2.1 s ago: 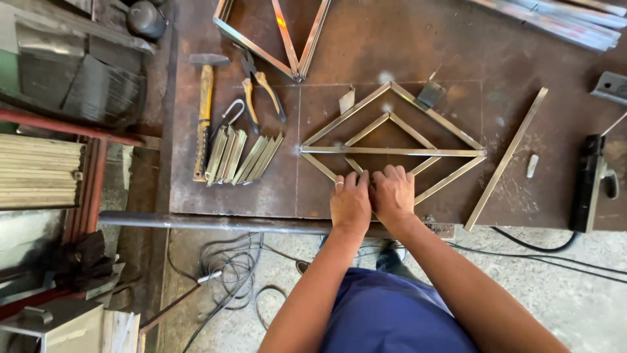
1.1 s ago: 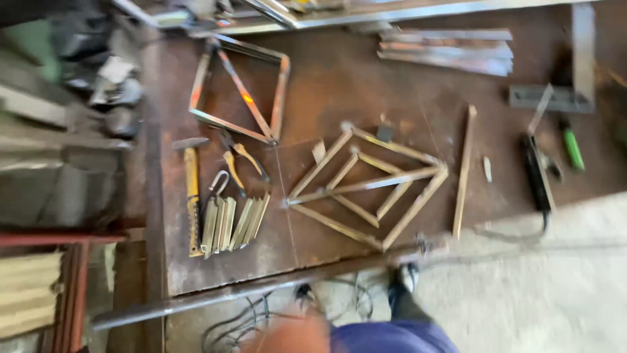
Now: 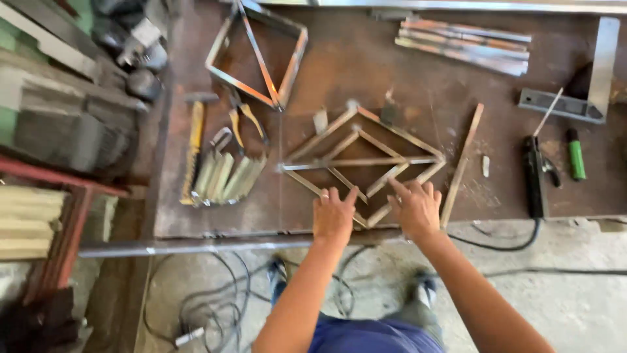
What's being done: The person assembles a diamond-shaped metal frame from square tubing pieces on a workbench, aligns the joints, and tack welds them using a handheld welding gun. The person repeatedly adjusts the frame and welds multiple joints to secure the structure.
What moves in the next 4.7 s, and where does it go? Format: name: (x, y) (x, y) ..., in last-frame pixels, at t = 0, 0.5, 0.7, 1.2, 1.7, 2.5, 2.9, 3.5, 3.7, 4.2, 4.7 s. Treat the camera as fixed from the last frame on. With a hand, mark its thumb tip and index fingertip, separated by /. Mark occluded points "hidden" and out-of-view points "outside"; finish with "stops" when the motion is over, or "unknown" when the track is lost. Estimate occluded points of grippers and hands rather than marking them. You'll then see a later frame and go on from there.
diamond-shaped metal frame with crossbar: (361, 163) (361, 163) (361, 163) (361, 163) (361, 163) (361, 163) (355, 168) (376, 186) (389, 185) (414, 190) (421, 176)
short mitered square tube: (347, 183) (344, 182) (345, 178) (346, 176) (343, 175) (269, 200) (276, 214) stops
short mitered square tube: (387, 179) (388, 176) (388, 173) (387, 171) (381, 180) (273, 197) (283, 212) stops
left hand: (352, 208)/(356, 190) (356, 195)/(354, 183) (357, 191)/(354, 179) (358, 190)/(354, 177) (353, 190)/(353, 179) (273, 194)/(266, 193) (334, 225)/(336, 214) (406, 225)/(397, 229) (388, 197)/(381, 205) (357, 185)/(350, 195) (393, 251)/(398, 245)
right hand: (391, 200)/(390, 182) (380, 194)/(380, 179) (379, 192)/(381, 175) (376, 191)/(379, 174) (379, 193)/(379, 182) (283, 194)/(289, 188) (374, 216)/(381, 229) (394, 255)/(392, 233) (421, 228)/(410, 222) (447, 206)/(451, 206) (508, 167)/(498, 162)

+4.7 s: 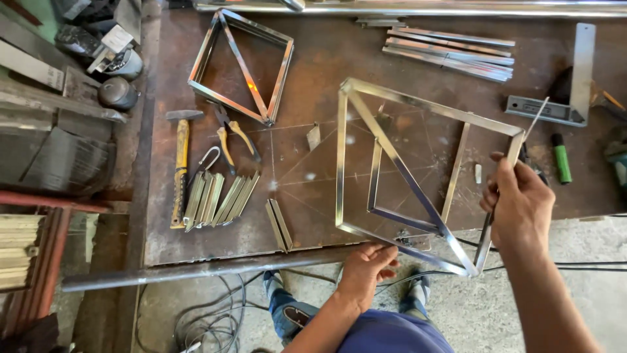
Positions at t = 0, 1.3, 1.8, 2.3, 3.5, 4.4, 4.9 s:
diamond-shaped metal frame with crossbar: (416, 176) (365, 198) (361, 192) (361, 197) (357, 182) stops
short mitered square tube: (275, 227) (275, 227) (275, 227) (275, 227) (283, 217) (338, 155) (332, 147)
short mitered square tube: (283, 225) (283, 225) (283, 225) (283, 225) (293, 224) (373, 152) (374, 144)
left hand: (393, 254)/(396, 247) (327, 223)/(334, 241) (322, 220)/(334, 236) (321, 234)/(327, 252) (295, 219)/(288, 220) (338, 162)/(329, 162) (327, 156)/(326, 158)
right hand: (503, 165)/(493, 160) (379, 152)/(386, 148) (417, 207)/(425, 208) (423, 215)/(430, 214) (299, 222)/(303, 217) (374, 158)/(377, 150) (385, 154)/(387, 153)

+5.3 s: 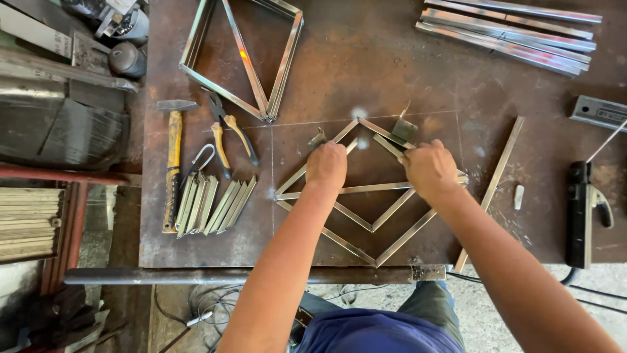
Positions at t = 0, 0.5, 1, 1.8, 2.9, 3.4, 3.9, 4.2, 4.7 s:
short mitered square tube: (343, 156) (348, 159) (348, 164) (348, 168) (349, 169) (350, 169) (345, 169) stops
short mitered square tube: (394, 151) (384, 162) (387, 163) (389, 165) stops
left hand: (333, 157)/(336, 160) (339, 162)/(342, 164) (341, 168)/(341, 167) (343, 178)/(342, 171) (345, 201)/(343, 176) (346, 202)/(344, 176) (336, 190)/(328, 168) (271, 199)/(262, 204) (279, 201)/(285, 211)
right hand: (407, 162)/(409, 163) (393, 166)/(400, 165) (400, 171)/(397, 163) (400, 173)/(396, 168) (399, 178)/(393, 168) (398, 179)/(394, 170) (412, 172)/(407, 163) (454, 167)/(451, 156) (449, 175)/(452, 170)

